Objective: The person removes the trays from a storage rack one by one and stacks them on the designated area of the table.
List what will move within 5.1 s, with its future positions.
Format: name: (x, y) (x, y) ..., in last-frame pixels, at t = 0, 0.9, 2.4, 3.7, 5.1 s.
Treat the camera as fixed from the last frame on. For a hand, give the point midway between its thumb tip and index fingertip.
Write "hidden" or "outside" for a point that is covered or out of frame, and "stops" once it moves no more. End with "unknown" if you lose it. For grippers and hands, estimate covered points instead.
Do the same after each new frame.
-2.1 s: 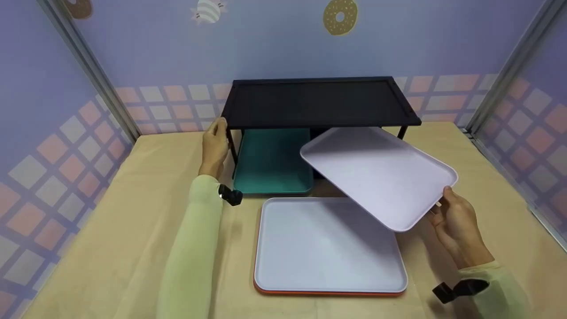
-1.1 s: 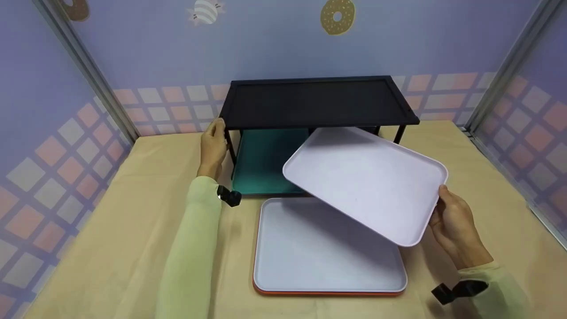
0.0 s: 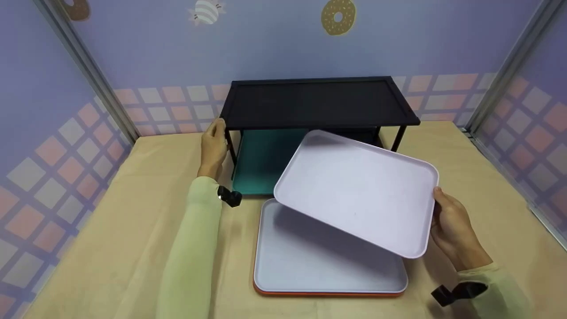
light purple tray: (357, 191) (352, 201) (345, 217) (336, 233) (334, 238)
right hand: (423, 183) (415, 187) (403, 194) (390, 202) (391, 203)

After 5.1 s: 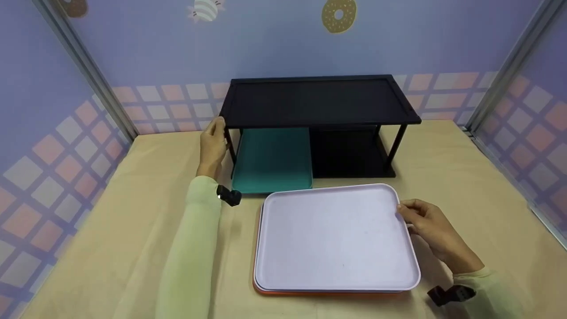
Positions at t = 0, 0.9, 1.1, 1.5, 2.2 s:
right hand: (391, 202) (390, 211) (389, 212) (388, 214) (385, 215)

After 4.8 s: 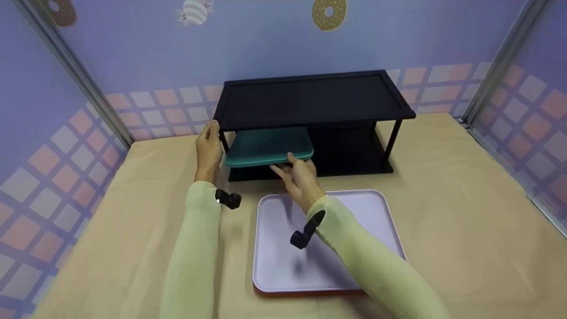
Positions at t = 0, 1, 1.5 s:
teal tray: (269, 144) (339, 154) (364, 159)
right hand: (292, 149) (382, 152) (417, 153)

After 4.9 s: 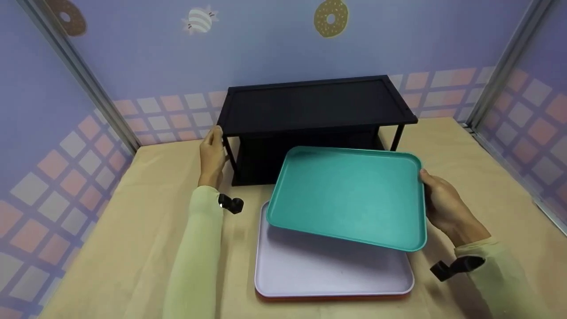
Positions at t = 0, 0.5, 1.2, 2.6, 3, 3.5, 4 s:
teal tray: (349, 196) (346, 206) (341, 224) (337, 237) (337, 238) (336, 241) (333, 242)
right hand: (408, 170) (401, 174) (391, 185) (386, 190) (388, 191) (387, 198) (385, 202)

